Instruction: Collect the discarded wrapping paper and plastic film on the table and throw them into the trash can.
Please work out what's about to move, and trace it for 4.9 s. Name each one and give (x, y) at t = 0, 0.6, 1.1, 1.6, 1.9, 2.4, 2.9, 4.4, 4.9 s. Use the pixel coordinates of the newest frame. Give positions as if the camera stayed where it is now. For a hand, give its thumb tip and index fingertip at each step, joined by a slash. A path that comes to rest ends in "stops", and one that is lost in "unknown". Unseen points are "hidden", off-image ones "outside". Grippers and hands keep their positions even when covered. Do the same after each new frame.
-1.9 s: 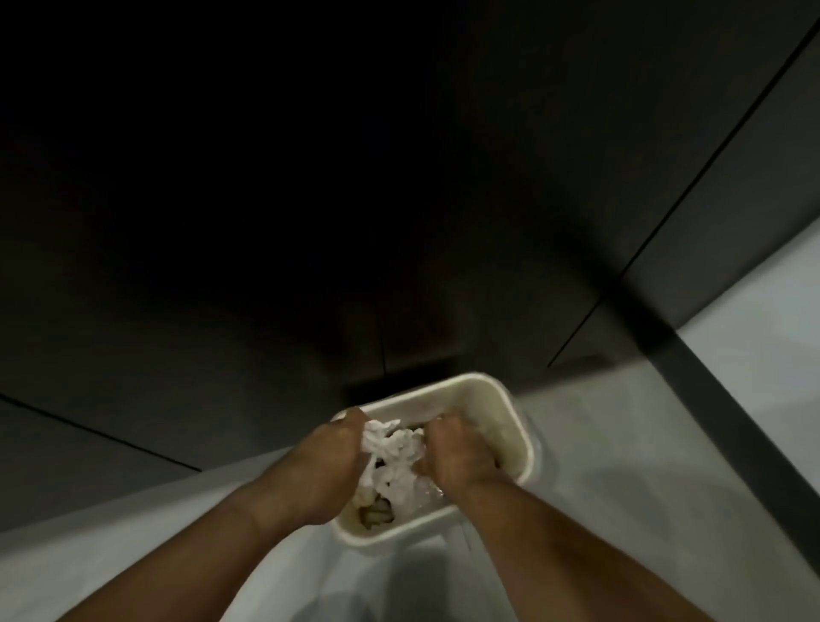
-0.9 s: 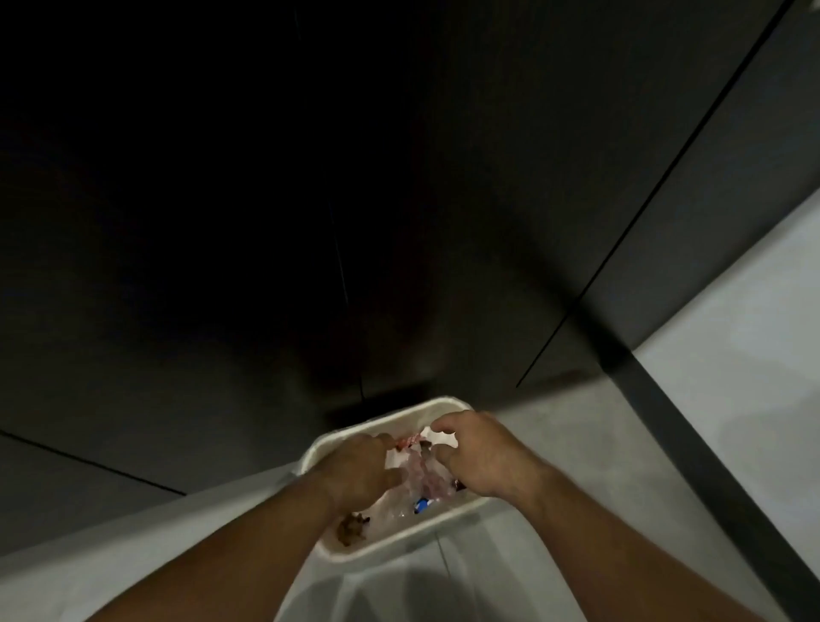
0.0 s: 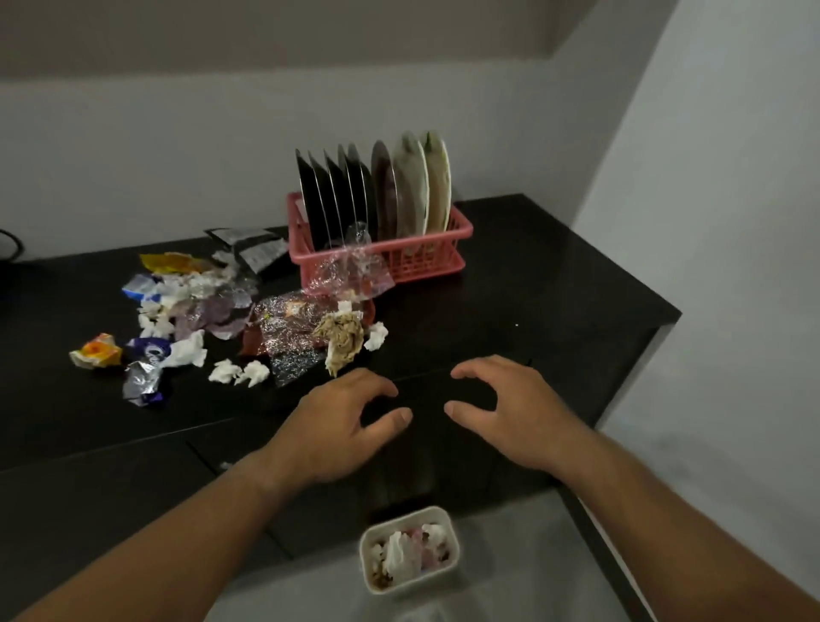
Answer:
crumpled brown paper: (341, 336) (341, 336) (343, 328) (406, 305) (418, 327) hidden hidden hidden hidden
small crumpled white tissue: (375, 336) (375, 336) (375, 336) (375, 336) (375, 336) (375, 336) (375, 336) (465, 315) (490, 315)
white tissue scrap: (332, 363) (332, 363) (332, 363) (339, 350) (356, 350) (360, 357) hidden hidden hidden
clear pinkish plastic film: (350, 269) (350, 269) (350, 269) (350, 269) (350, 269) (350, 269) (350, 269) (428, 295) (437, 296)
left hand: (409, 412)/(403, 390) (316, 337)/(317, 328) (290, 309)/(295, 305) (334, 348)/(345, 300) (342, 349)/(355, 317) (355, 347)/(358, 329) (350, 308)/(344, 319) (435, 311)/(413, 295) (438, 301)/(435, 301)
right hand: (444, 404)/(445, 369) (351, 342)/(361, 324) (351, 309)/(354, 312) (424, 283)/(401, 281) (399, 351)/(411, 339) (410, 336)/(419, 325) (413, 315)/(405, 312) (447, 312)/(458, 317) (475, 315)/(480, 320)

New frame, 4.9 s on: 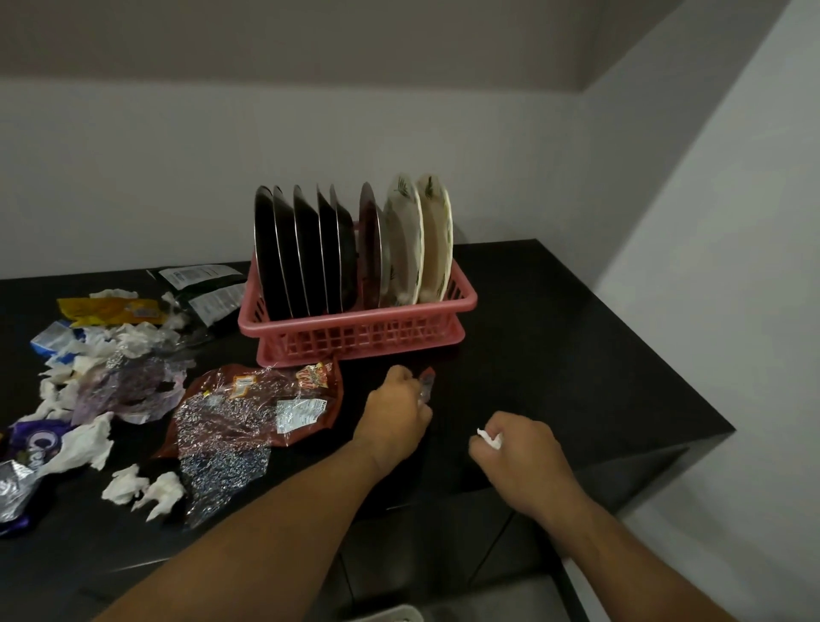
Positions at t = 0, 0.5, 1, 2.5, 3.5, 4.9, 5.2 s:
small crumpled white tissue: (489, 440) (444, 423) (337, 520) outside outside hidden hidden
clear pinkish plastic film: (424, 385) (390, 429) hidden outside outside hidden hidden
left hand: (423, 399)/(420, 396) (389, 402)/(368, 417) (234, 506)/(223, 523) outside outside (183, 457)/(195, 441) (189, 398)/(198, 386)
right hand: (470, 439)/(476, 447) (426, 413)/(420, 419) (316, 521)/(311, 509) outside outside (262, 460)/(272, 432) (223, 448)/(251, 405)

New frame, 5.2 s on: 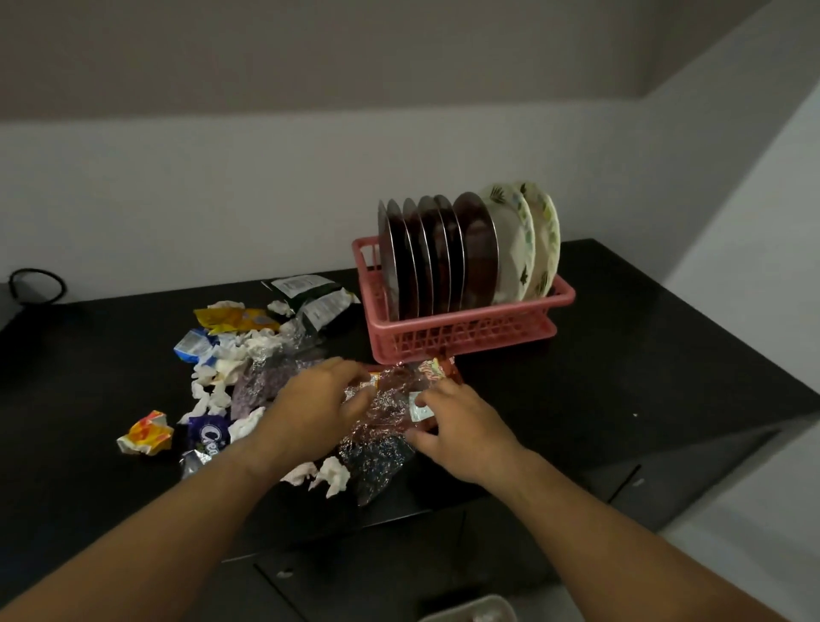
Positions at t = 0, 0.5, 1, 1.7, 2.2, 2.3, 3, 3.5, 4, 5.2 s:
clear bubble wrap: (381, 439) (356, 421) (403, 348) (466, 351) (470, 349) (471, 349) (477, 346) (497, 380) (490, 414) (443, 585)
dark red snack wrapper: (400, 391) (400, 391) (400, 391) (410, 395) (436, 391) (438, 377) (429, 357) (429, 370) (422, 436) (389, 571)
left hand: (374, 384)/(371, 375) (337, 360)/(337, 354) (353, 356)/(359, 352) (428, 415)/(407, 366) (412, 394)/(421, 368) (416, 378)/(424, 354) (426, 315)/(445, 320) (437, 347)/(431, 343) (411, 404)/(439, 405) (404, 561)/(427, 535)
right hand: (401, 428)/(410, 392) (370, 446)/(370, 366) (409, 350)/(414, 354) (441, 346)/(468, 376) (484, 373)/(473, 354) (489, 371)/(471, 353) (449, 340)/(454, 323) (472, 383)/(471, 371) (463, 405)/(458, 411) (450, 548)/(443, 542)

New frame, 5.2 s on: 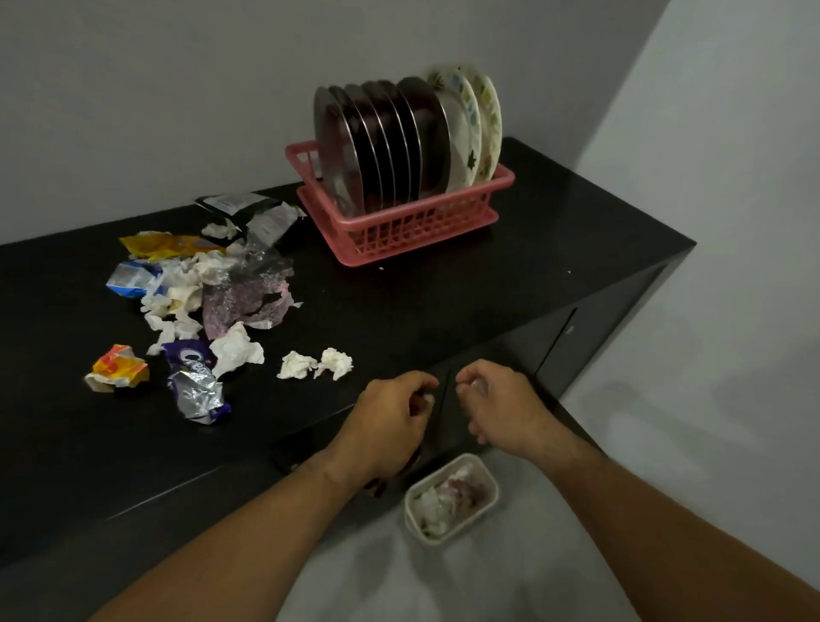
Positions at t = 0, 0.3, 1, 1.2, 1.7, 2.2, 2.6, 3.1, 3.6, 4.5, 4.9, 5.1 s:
clear bubble wrap: (477, 385) (487, 440) (496, 488) (484, 485) (466, 480) (475, 490) (483, 499) (483, 499) hidden hidden hidden hidden
dark red snack wrapper: (416, 408) (458, 428) (460, 488) (458, 492) (445, 498) (443, 497) (449, 498) (441, 497) stops
small white tissue wad: (297, 365) (297, 365) (297, 365) (297, 365) (297, 365) (297, 365) (297, 365) (297, 365) (297, 365) (297, 365) (301, 364) (322, 369)
left hand: (427, 398)/(440, 377) (475, 419)/(480, 411) (464, 496)/(462, 469) (465, 494)/(465, 480) (452, 497)/(456, 496) (453, 506)/(454, 504) (448, 500)/(451, 506) (505, 437)/(492, 428) (497, 350)/(478, 337) (289, 334)/(298, 319) (287, 354)/(302, 323) (303, 370)/(319, 347)
right hand: (460, 381)/(453, 380) (512, 406)/(519, 432) (499, 498)/(483, 486) (480, 490)/(474, 469) (454, 488)/(456, 480) (457, 510)/(459, 508) (471, 494)/(458, 478) (513, 428)/(505, 407) (524, 338)/(521, 310) (340, 389)/(342, 348) (315, 376)/(320, 352) (332, 357)/(338, 358)

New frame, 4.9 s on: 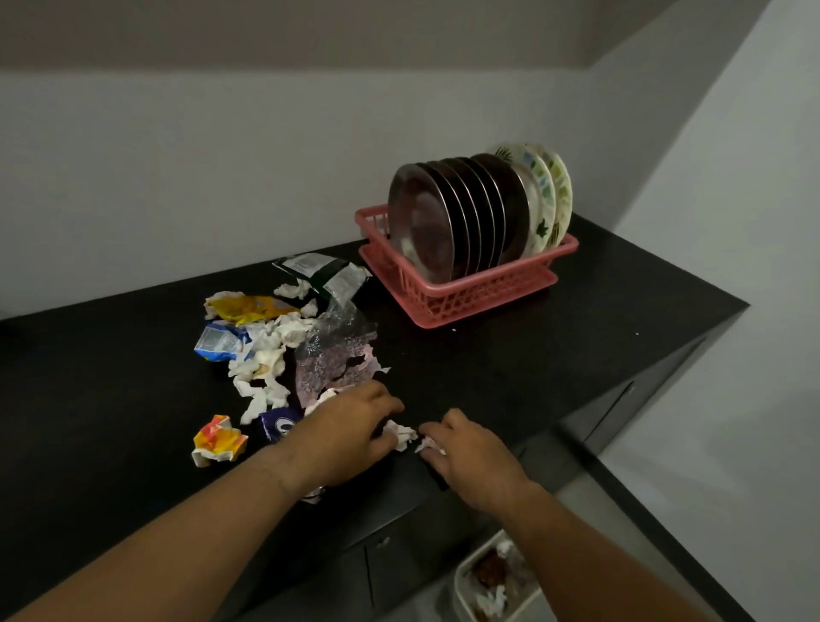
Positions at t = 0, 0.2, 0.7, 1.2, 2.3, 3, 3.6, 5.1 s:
small white tissue wad: (429, 446) (449, 434) (414, 402) (320, 438) hidden hidden hidden (499, 577)
large white tissue piece: (322, 401) (322, 401) (322, 401) (318, 411) (384, 395) (405, 412) (559, 401) (505, 577)
purple and silver foil wrapper: (282, 427) (282, 427) (282, 427) (282, 427) (294, 479) (333, 466) hidden hidden
left hand: (404, 429)/(411, 395) (408, 443)/(417, 417) (351, 363)/(330, 389) (285, 370)/(292, 377) (321, 463)/(310, 418) (356, 464)/(348, 456) (493, 398)/(480, 417) (491, 573)/(485, 582)
right hand: (419, 449)/(416, 422) (437, 429)/(437, 429) (391, 393)/(398, 408) (317, 435)/(320, 426) (358, 386)/(381, 416) (404, 421)/(392, 414) (517, 382)/(536, 426) (492, 590)/(490, 578)

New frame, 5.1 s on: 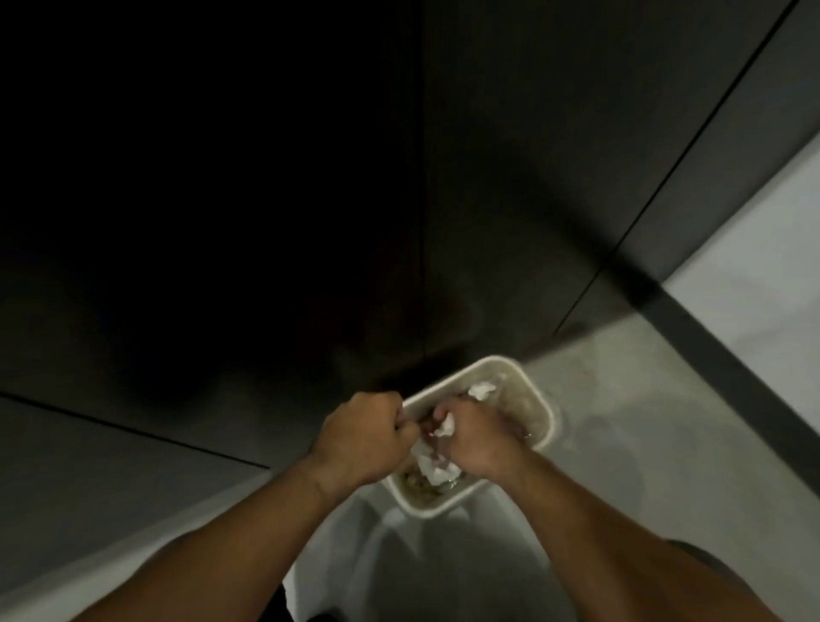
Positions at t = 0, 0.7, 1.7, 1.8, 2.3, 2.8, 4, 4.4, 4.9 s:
large white tissue piece: (445, 426) (469, 466) (469, 466) (469, 466) hidden hidden hidden hidden hidden
left hand: (416, 418)/(400, 431) (429, 483)/(431, 447) unknown
right hand: (427, 446)/(428, 428) (501, 422)/(487, 398) unknown

